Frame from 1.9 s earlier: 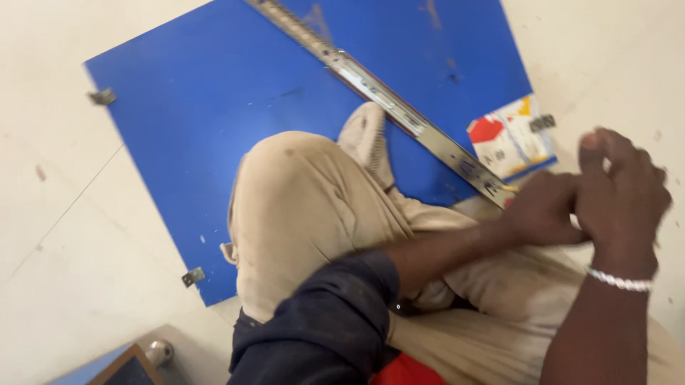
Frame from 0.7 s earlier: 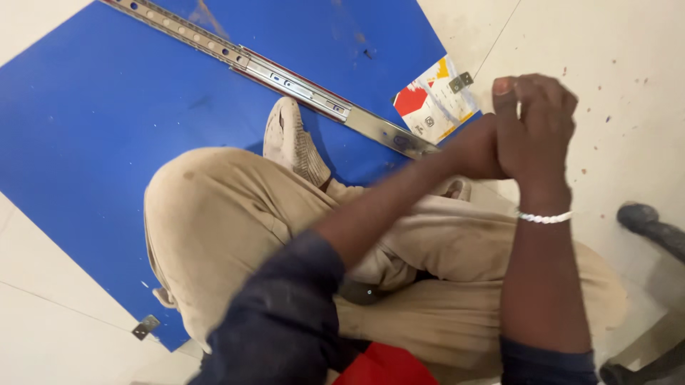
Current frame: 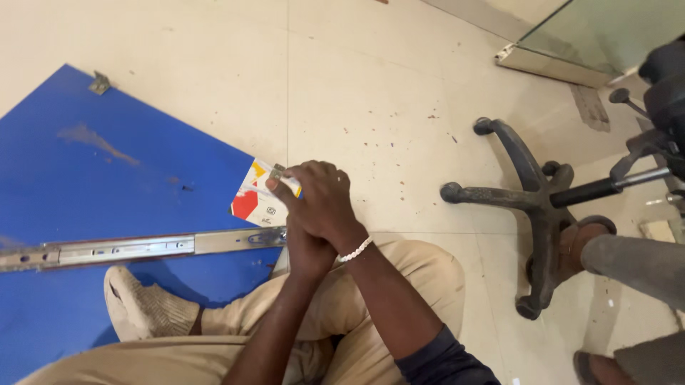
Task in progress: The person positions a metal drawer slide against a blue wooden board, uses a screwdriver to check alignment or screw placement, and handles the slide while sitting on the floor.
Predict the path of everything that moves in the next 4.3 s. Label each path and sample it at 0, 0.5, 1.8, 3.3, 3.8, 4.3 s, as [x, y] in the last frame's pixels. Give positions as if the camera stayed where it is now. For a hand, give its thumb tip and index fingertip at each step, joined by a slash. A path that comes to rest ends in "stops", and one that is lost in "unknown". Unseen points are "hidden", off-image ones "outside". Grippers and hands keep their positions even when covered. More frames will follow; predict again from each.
left hand: [341, 227]/[331, 203] [325, 212]/[317, 185] [333, 228]/[316, 213] [336, 221]/[315, 201] [337, 217]/[331, 193] [337, 226]/[328, 204]
right hand: [275, 188]/[290, 179] [273, 177]/[292, 171] [274, 193]/[282, 182] [268, 190]/[269, 184] [274, 181]/[280, 175] [271, 196]/[275, 190]

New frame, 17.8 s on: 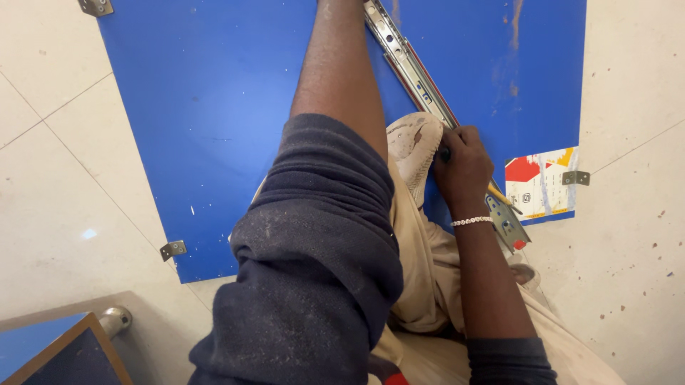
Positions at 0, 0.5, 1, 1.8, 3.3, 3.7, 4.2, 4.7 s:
green-handled screwdriver with yellow shaft: [478, 180] [478, 179] outside outside hidden outside outside outside
small dark screw: hidden hidden hidden outside hidden [451, 10] hidden hidden
right hand: [437, 148]/[439, 135] [437, 148]/[438, 134] outside outside outside outside outside outside

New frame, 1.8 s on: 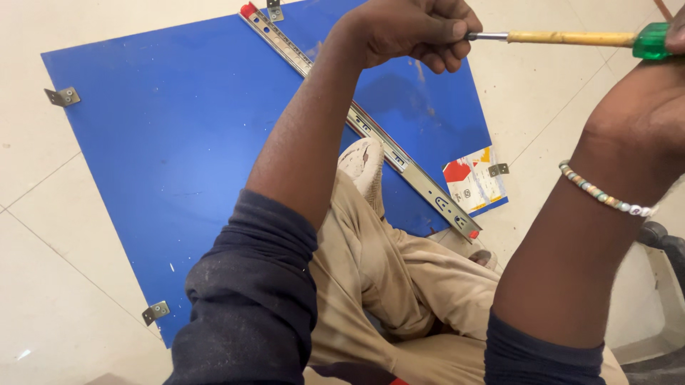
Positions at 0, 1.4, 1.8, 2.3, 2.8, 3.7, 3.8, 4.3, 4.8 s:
green-handled screwdriver with yellow shaft: [599, 40] hidden [419, 44] [358, 54] [351, 54] [344, 58] [344, 57] [345, 53] [343, 64]
small dark screw: [470, 36] hidden [372, 66] hidden hidden hidden hidden hidden hidden
left hand: [466, 27]/[473, 31] [415, 14]/[417, 16] [360, 71]/[368, 64] [329, 77]/[329, 63] [330, 79]/[331, 65] [341, 77]/[337, 66] [342, 77]/[337, 67] [345, 77]/[338, 69] [348, 75]/[338, 69]
right hand: [632, 54]/[617, 62] [628, 15]/[592, 37] [441, 32]/[448, 25] [368, 44]/[379, 34] [359, 44]/[368, 34] [344, 49]/[355, 39] [345, 47]/[355, 40] [347, 44]/[362, 42] [344, 56]/[357, 47]

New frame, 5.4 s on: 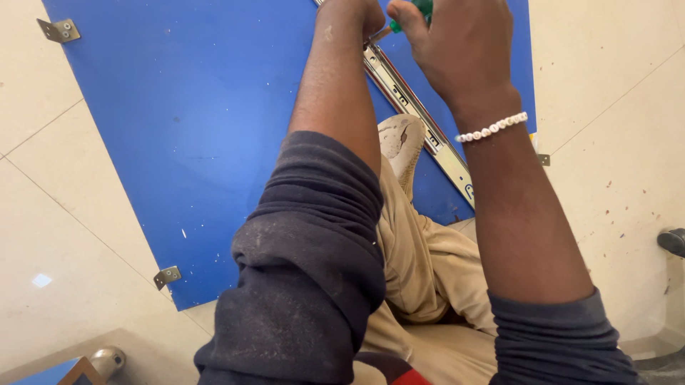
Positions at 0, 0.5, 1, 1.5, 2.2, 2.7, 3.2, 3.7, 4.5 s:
green-handled screwdriver with yellow shaft: [395, 26] [397, 24] [408, 25] [422, 26] outside [389, 9] [380, 31] [410, 30] [471, 28]
left hand: [395, 36]/[379, 29] [403, 38]/[382, 33] [432, 30]/[407, 27] unknown
right hand: [393, 5]/outside [404, 0]/[411, 3] [396, 17]/[406, 20] [407, 20]/[413, 27] [421, 23]/outside outside outside outside [479, 27]/outside

